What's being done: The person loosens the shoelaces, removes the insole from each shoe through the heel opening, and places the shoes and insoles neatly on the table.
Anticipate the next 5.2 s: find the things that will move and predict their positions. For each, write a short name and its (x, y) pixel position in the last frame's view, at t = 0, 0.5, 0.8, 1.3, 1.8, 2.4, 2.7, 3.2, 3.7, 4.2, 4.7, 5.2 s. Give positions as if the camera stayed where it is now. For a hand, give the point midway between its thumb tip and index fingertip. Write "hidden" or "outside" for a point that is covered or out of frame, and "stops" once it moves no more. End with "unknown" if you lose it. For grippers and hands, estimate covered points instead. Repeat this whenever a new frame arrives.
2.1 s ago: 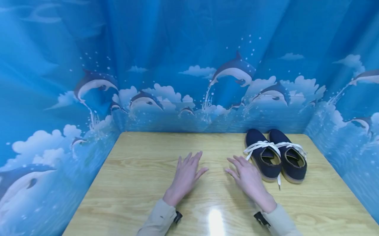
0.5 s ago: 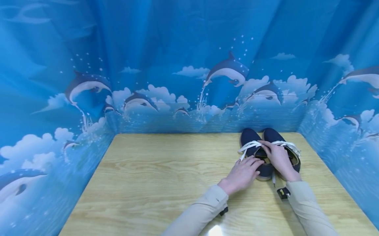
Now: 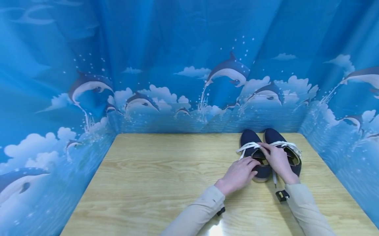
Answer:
navy canvas shoe with white laces: (255, 155) (252, 157) (250, 158) (248, 160) (245, 162) (244, 163) (240, 164) (237, 164) (234, 166) (230, 167) (228, 169) (224, 171)
left hand: (259, 168) (252, 168) (250, 169) (245, 171) (243, 172) (244, 175) (236, 170) (232, 167) (227, 169) (223, 170) (219, 169) (216, 169)
right hand: (260, 145) (257, 148) (255, 149) (252, 151) (254, 151) (254, 154) (251, 157) (246, 163) (244, 166) (240, 161) (233, 164) (231, 166)

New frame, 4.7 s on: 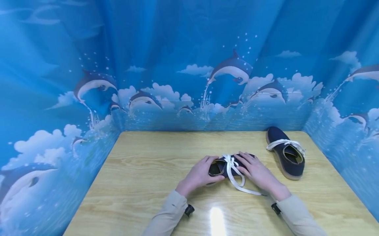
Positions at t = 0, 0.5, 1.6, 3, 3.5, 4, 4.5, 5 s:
navy canvas shoe with white laces: (230, 167) (226, 169) (218, 174) (213, 175) stops
left hand: (221, 167) (218, 167) (208, 171) (203, 167) (208, 175) (207, 171) (200, 164) (196, 164)
right hand: (236, 162) (233, 164) (224, 171) (216, 172) stops

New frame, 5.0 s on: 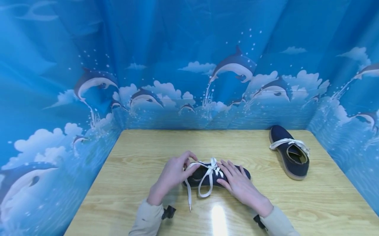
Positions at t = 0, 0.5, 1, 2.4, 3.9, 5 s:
left hand: (198, 164) (209, 169) (202, 163) (194, 155) (196, 156) (206, 169)

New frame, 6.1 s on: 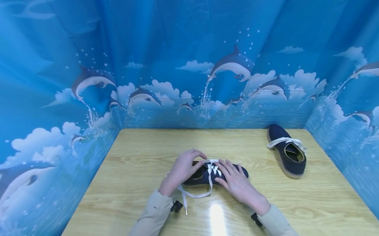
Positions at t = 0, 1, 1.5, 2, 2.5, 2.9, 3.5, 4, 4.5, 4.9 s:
left hand: (206, 160) (215, 172) (210, 171) (209, 164) (207, 170) (206, 171) (197, 154) (207, 171) (204, 161) (194, 150)

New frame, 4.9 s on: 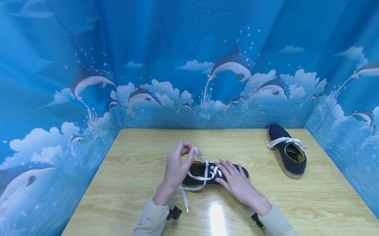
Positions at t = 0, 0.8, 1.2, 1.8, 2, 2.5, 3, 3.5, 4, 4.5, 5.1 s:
left hand: (194, 150) (204, 170) (207, 157) (211, 171) (210, 167) (207, 155) (207, 166) (205, 164) (205, 164) (200, 175) (208, 162)

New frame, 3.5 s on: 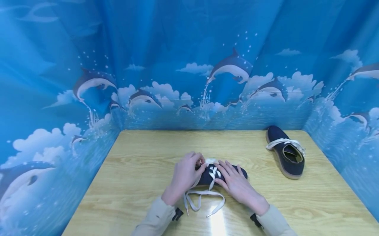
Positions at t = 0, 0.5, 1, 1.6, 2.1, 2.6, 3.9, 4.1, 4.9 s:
left hand: (204, 164) (204, 164) (200, 175) (208, 162) (206, 169) (211, 158) (202, 154) (200, 157) (196, 168)

